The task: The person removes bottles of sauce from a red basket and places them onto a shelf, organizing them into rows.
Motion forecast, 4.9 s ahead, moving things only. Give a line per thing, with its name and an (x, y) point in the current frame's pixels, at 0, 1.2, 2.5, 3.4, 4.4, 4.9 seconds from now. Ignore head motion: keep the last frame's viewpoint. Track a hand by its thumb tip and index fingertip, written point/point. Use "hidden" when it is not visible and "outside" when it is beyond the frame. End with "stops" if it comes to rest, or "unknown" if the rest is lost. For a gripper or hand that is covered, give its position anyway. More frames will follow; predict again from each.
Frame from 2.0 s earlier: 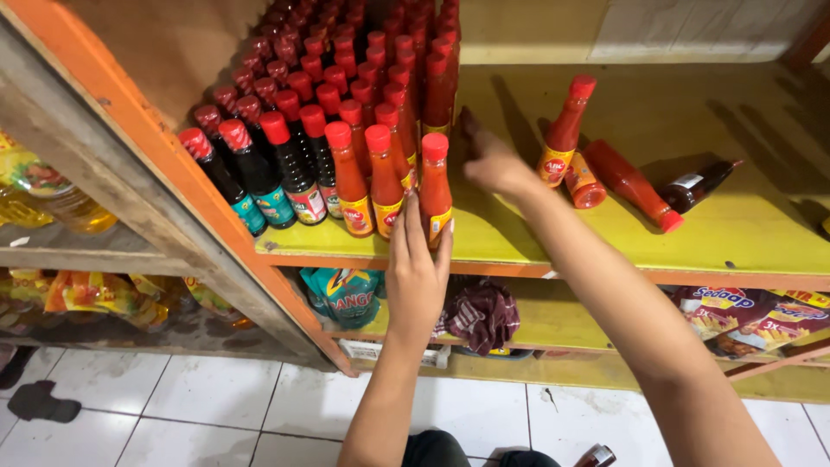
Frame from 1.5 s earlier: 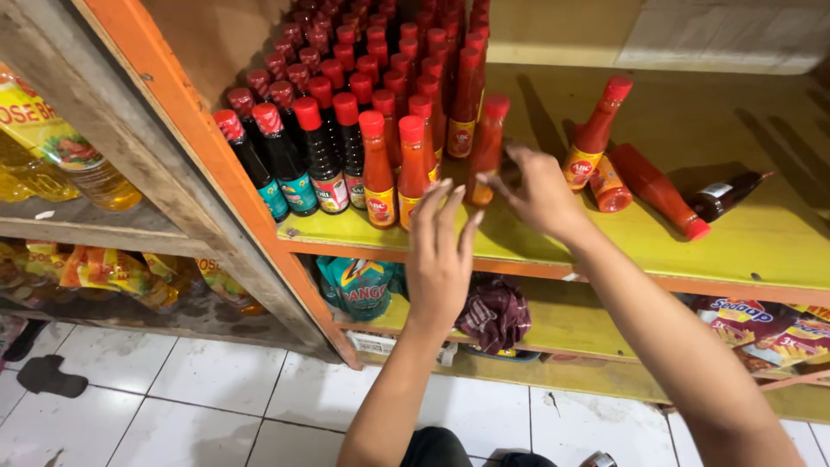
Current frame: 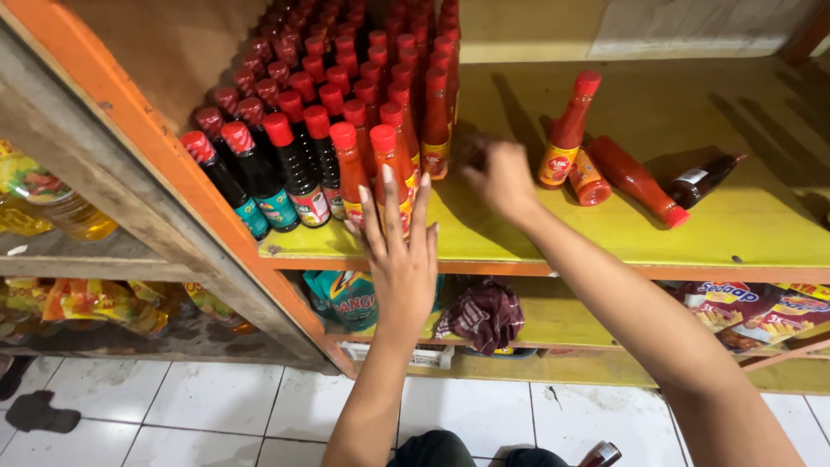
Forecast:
red chili sauce bottle with yellow label: (568, 132) (441, 149) (435, 147) (440, 141) (445, 131) (445, 131)
left hand: (433, 225)/(425, 182) (420, 230)/(382, 190) (417, 226)/(378, 189) (412, 230)/(381, 194) (447, 223)/(426, 182) (463, 202)/(460, 151)
right hand: (462, 169)/(462, 153) (444, 191)/(453, 137) (545, 177)/(565, 142) (434, 184)/(446, 168) (451, 162)/(455, 119) (468, 104)/(468, 94)

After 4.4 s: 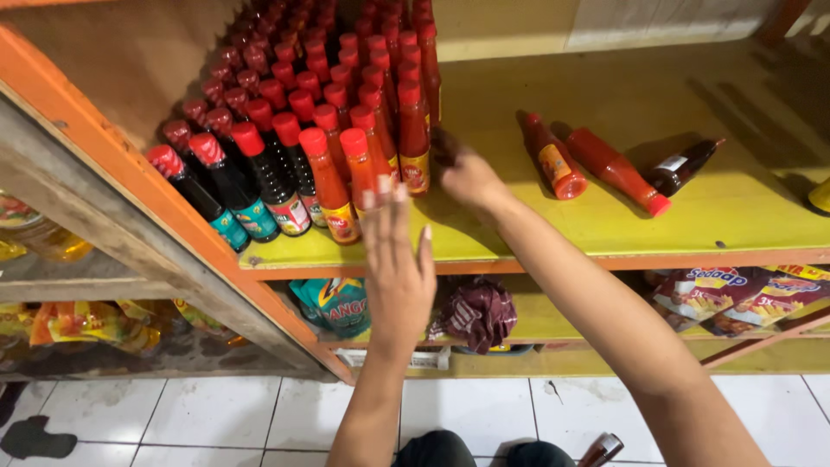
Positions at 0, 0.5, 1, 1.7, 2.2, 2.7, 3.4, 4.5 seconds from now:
left hand: (424, 226)/(398, 187) (441, 204)/(434, 154) (447, 202)/(433, 157) (450, 195)/(432, 152) (435, 209)/(438, 157) (446, 206)/(433, 160) (435, 207)/(430, 160) (430, 208)/(426, 162)
right hand: (428, 164)/(430, 121) (443, 106)/(443, 96) (442, 108)/(423, 118) (437, 124)/(421, 120) (441, 103)/(431, 94) (431, 106)/(423, 87) (447, 81)/(447, 79) (436, 141)/(435, 125)

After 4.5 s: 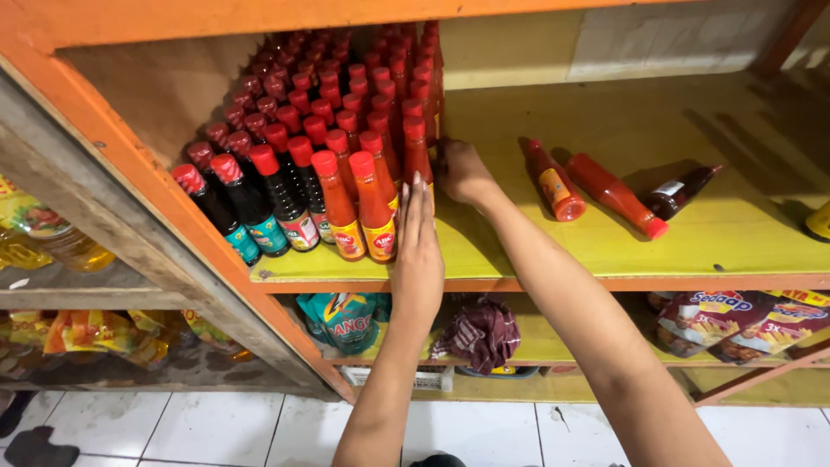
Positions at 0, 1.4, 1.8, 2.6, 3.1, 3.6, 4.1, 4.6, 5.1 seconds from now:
red chili sauce bottle with yellow label: (552, 182) (552, 182) (552, 182) (526, 200) (409, 192) (399, 190) (391, 181) stops
red chili sauce bottle with yellow label: (613, 195) (613, 195) (613, 195) (613, 195) (613, 195) (613, 195) (613, 195) (557, 237) (473, 216)
left hand: (427, 228)/(423, 185) (440, 234)/(427, 203) (443, 240)/(423, 213) (508, 248)/(495, 211) (377, 253)/(327, 228) (382, 254)/(347, 234) (402, 263)/(370, 240) (514, 281)/(482, 228) (442, 282)/(396, 249)
right hand: (436, 164)/(434, 149) (441, 186)/(433, 154) (435, 214)/(427, 191) (544, 239)/(546, 212) (414, 239)/(428, 202) (401, 233)/(419, 191) (524, 202)/(545, 173) (584, 222)/(591, 222) (455, 243)/(462, 223)

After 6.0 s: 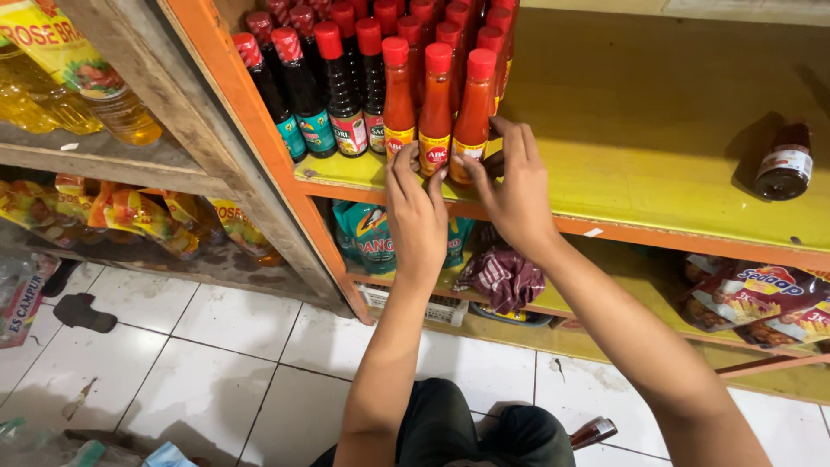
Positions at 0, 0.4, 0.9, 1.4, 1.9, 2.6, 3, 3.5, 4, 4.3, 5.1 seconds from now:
red chili sauce bottle with yellow label: (473, 119) (476, 116) (476, 113) (479, 94) stops
ribbed dark sauce bottle with pointed red cap: (591, 433) (591, 433) (591, 433) (591, 433) (591, 433) (591, 433) (591, 433) (585, 435) (586, 465) outside (788, 431)
left hand: (439, 169)/(411, 143) (412, 156)/(379, 132) (415, 150)/(384, 127) (416, 153)/(393, 130) (424, 159)/(399, 134) (485, 168)/(422, 122) (616, 349)/(632, 317) (587, 443)/(607, 425) (583, 438)/(598, 420) outside/(680, 446) (730, 453)/(735, 410)
right hand: (464, 157)/(494, 117) (468, 169)/(498, 120) (464, 166)/(500, 121) (450, 84)/(480, 60) (446, 93)/(492, 63) (531, 194)/(566, 165) (632, 326)/(636, 314) (566, 442)/(587, 437) outside outside outside

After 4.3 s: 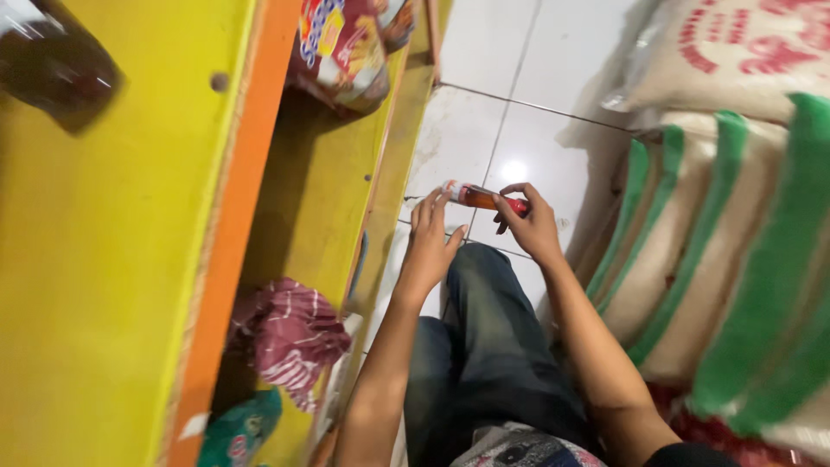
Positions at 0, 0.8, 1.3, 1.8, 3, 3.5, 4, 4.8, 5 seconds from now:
ribbed dark sauce bottle with pointed red cap: (49, 58) (49, 58) (49, 58) (49, 58) outside outside outside outside outside
ribbed dark sauce bottle with pointed red cap: (482, 198) outside outside outside outside outside outside outside outside
left hand: (465, 228)/(445, 187) (351, 461)/(318, 386) outside outside outside outside outside outside outside
right hand: (496, 198)/(500, 195) (322, 355)/(330, 337) outside outside outside outside outside outside outside

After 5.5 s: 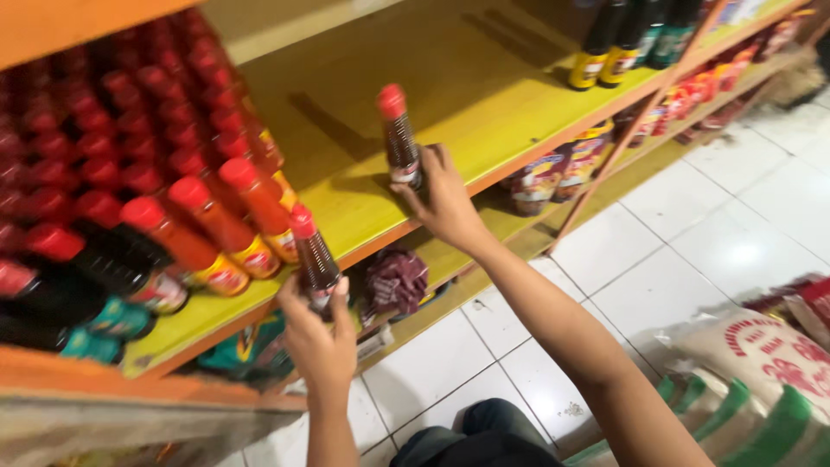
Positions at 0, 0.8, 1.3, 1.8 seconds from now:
ribbed dark sauce bottle with pointed red cap: (401, 140) (575, 48) (580, 60) (580, 60)
ribbed dark sauce bottle with pointed red cap: (315, 259) (544, 44) (553, 54) (563, 72)
left hand: (344, 282)/(300, 274) (553, 76)/(517, 65) (560, 96)/(523, 68) (586, 111)/(534, 59)
right hand: (397, 188)/(412, 153) (554, 96)/(583, 65) (584, 177)/(614, 154) (626, 206)/(667, 192)

